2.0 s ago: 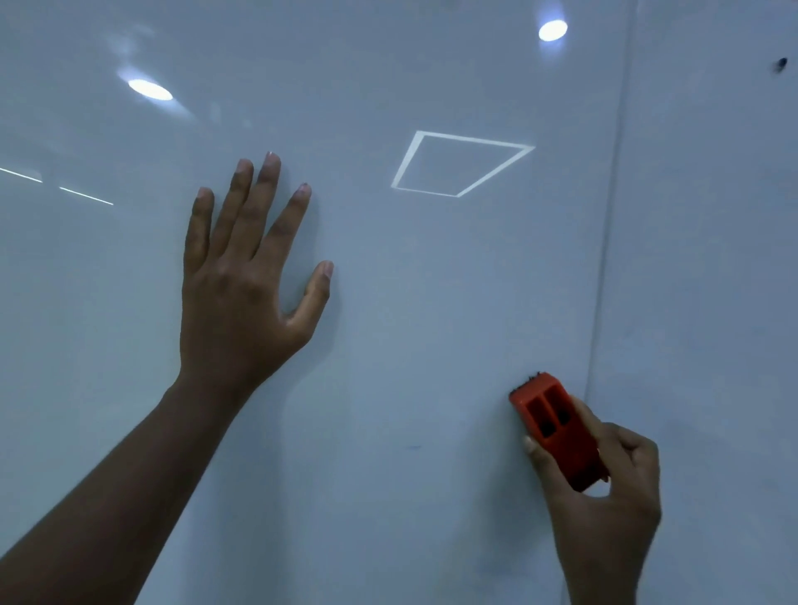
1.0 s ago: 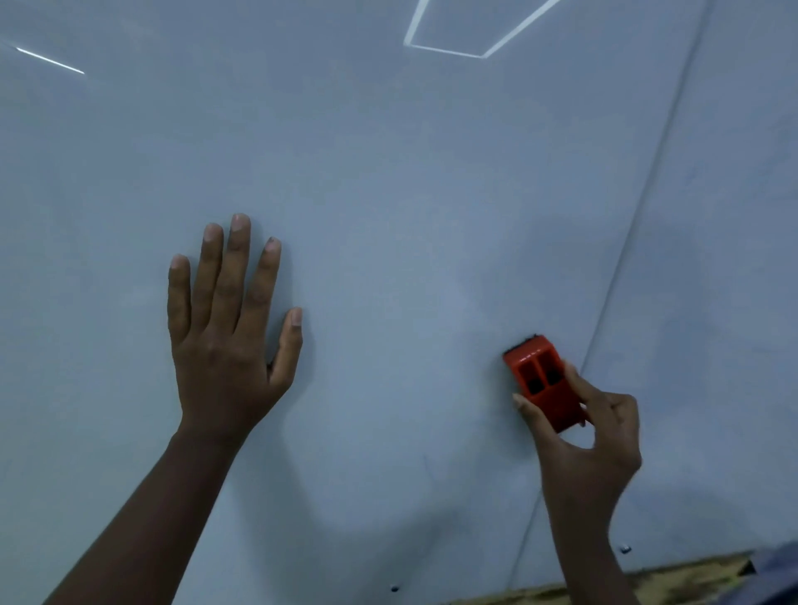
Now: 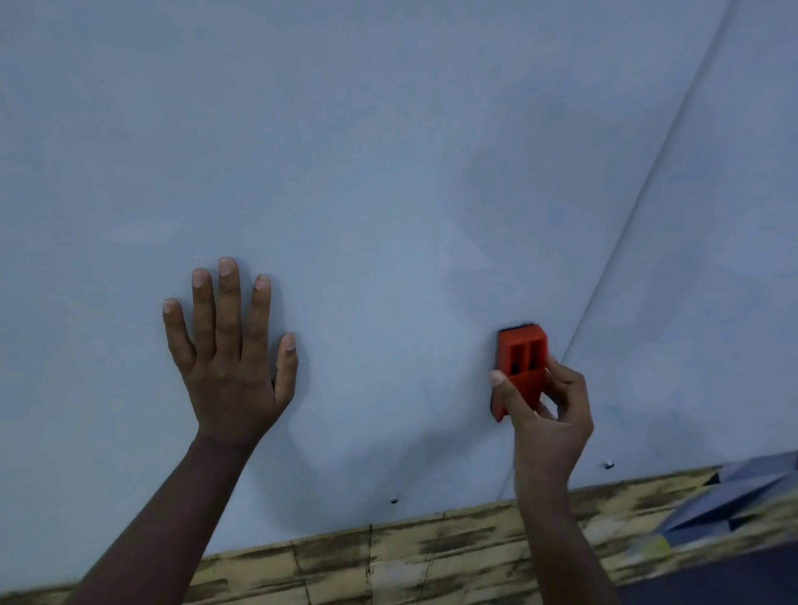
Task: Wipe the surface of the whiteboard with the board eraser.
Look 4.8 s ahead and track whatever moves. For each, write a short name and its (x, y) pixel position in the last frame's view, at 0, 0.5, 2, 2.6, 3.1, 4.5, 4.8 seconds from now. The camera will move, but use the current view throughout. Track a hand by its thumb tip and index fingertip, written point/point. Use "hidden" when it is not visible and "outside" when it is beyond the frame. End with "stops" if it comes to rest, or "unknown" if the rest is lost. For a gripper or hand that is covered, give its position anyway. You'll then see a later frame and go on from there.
red board eraser: (520, 371) (486, 377) (382, 454) (383, 462) (463, 477) (436, 500) (393, 472)
left hand: (278, 328)/(242, 275) (287, 352)/(254, 303) (298, 397)/(273, 355) (300, 401)/(275, 362) (302, 414)/(279, 377) (292, 455)/(278, 420) (293, 460)/(278, 426)
right hand: (499, 377)/(539, 361) (451, 390)/(492, 371) (368, 476)/(396, 436) (368, 482)/(394, 445) (459, 470)/(481, 473) (431, 495)/(441, 495) (375, 472)/(413, 462)

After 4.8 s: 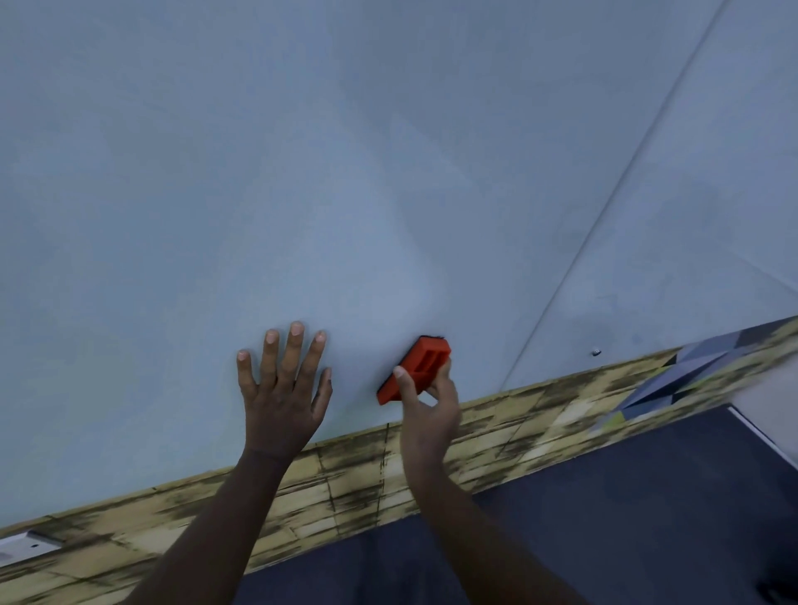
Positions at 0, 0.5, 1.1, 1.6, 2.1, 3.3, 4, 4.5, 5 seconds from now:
red board eraser: (415, 369) (504, 356) (533, 293) (482, 284) (475, 302) (227, 404) outside outside outside
left hand: (320, 366)/(307, 331) (348, 323)/(335, 286) (377, 274)/(376, 226) (380, 276)/(378, 228) (377, 277)/(379, 229) outside outside unknown
right hand: (401, 370)/(431, 360) (503, 353)/(514, 355) (506, 300)/(541, 276) (470, 299)/(501, 259) (464, 325)/(495, 282) (184, 432)/(243, 379) outside unknown

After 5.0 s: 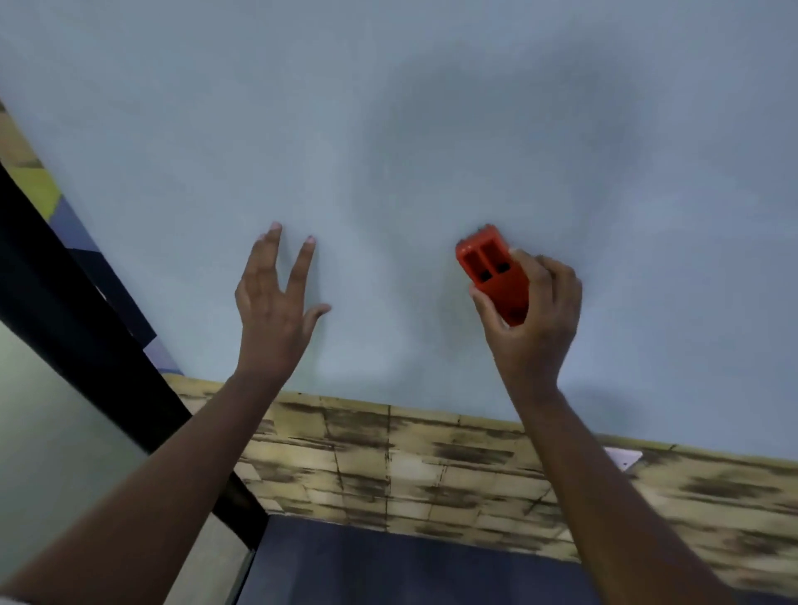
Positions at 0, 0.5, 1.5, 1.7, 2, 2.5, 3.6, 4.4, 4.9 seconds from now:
red board eraser: (496, 274) (432, 388) (365, 403) (379, 390) (375, 364) (436, 350) (551, 19) hidden hidden
left hand: (327, 302)/(300, 238) (306, 360)/(285, 308) (293, 381)/(283, 327) (289, 382)/(283, 328) (296, 357)/(286, 316) (316, 335)/(314, 297) (330, 48)/outside unknown
right hand: (480, 286)/(522, 258) (409, 387)/(443, 391) (368, 416)/(350, 396) (392, 395)/(386, 371) (376, 372)/(382, 345) (435, 357)/(451, 330) (538, 52)/outside unknown

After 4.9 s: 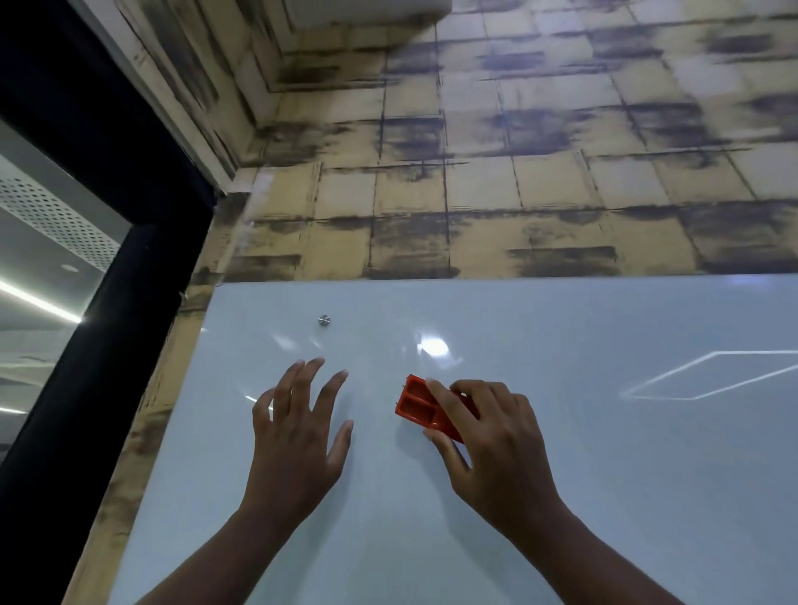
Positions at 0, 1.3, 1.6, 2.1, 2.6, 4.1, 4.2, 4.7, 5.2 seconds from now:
red board eraser: (434, 408) (335, 285) (302, 291) (395, 285) (526, 280) (723, 468) outside outside outside
left hand: (345, 423)/(332, 378) (310, 391)/(306, 350) (310, 393)/(306, 351) (339, 386)/(335, 350) (425, 382)/(421, 347) (634, 497)/(589, 419) (781, 522)/(701, 435) outside outside
right hand: (434, 431)/(441, 382) (330, 290)/(330, 266) (306, 294)/(298, 270) (398, 295)/(392, 272) (526, 295)/(528, 269) (765, 507)/(725, 443) outside outside outside

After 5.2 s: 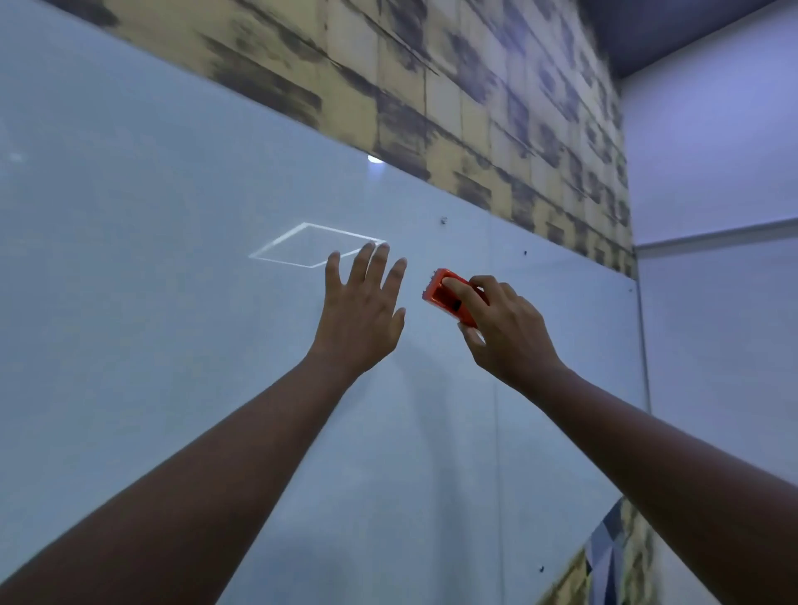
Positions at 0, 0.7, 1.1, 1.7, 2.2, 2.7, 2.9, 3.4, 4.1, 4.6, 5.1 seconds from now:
red board eraser: (455, 297) (570, 298) (581, 289) (546, 258) (535, 234) (526, 231) (512, 231) (514, 239) (530, 268) (506, 288) (534, 299)
left hand: (402, 306)/(396, 258) (515, 301)/(514, 269) (509, 287)/(503, 263) (502, 257)/(495, 237) (498, 258)/(489, 234) (497, 267)/(490, 242) (493, 266)/(489, 242) (490, 265)/(486, 243) (491, 270)/(487, 249) (488, 276)/(487, 256) (489, 289)/(489, 270)
right hand: (471, 325)/(461, 278) (563, 318)/(581, 284) (574, 303)/(590, 278) (545, 265)/(554, 248) (538, 243)/(540, 227) (524, 239)/(526, 224) (509, 238)/(509, 221) (511, 248)/(517, 232) (528, 270)/(535, 257) (505, 302)/(512, 285) (534, 307)/(537, 292)

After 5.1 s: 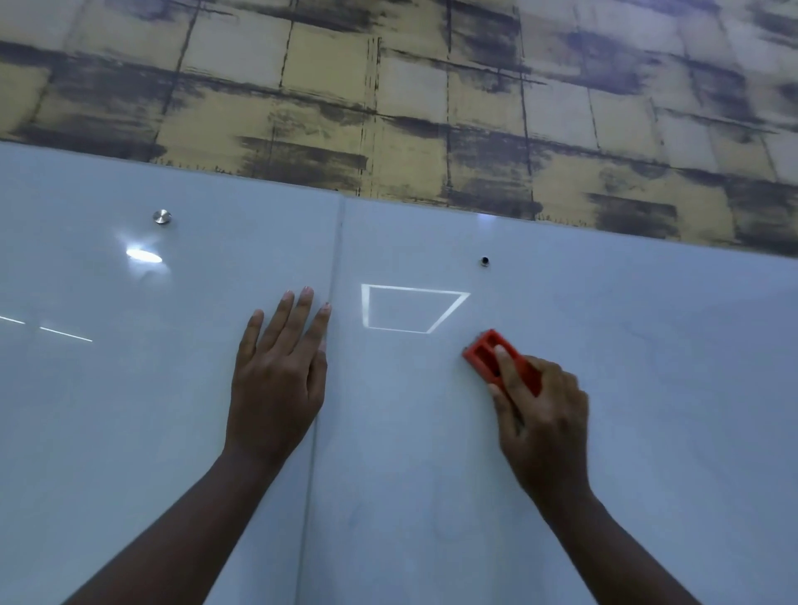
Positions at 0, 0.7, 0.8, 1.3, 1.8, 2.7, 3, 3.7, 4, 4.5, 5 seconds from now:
red board eraser: (503, 365) (384, 504) (397, 509) (517, 453) outside (452, 513) outside outside outside outside outside
left hand: (311, 345)/(314, 303) (310, 380)/(308, 333) (308, 389)/(306, 341) (301, 435)/(299, 384) (297, 471)/(294, 419) (276, 593)/(274, 530) outside/(269, 554) outside outside outside outside
right hand: (504, 385)/(510, 348) (395, 537)/(389, 481) (405, 543)/(398, 488) (499, 468)/(515, 423) outside (443, 539)/(471, 476) outside/(380, 569) outside outside outside outside

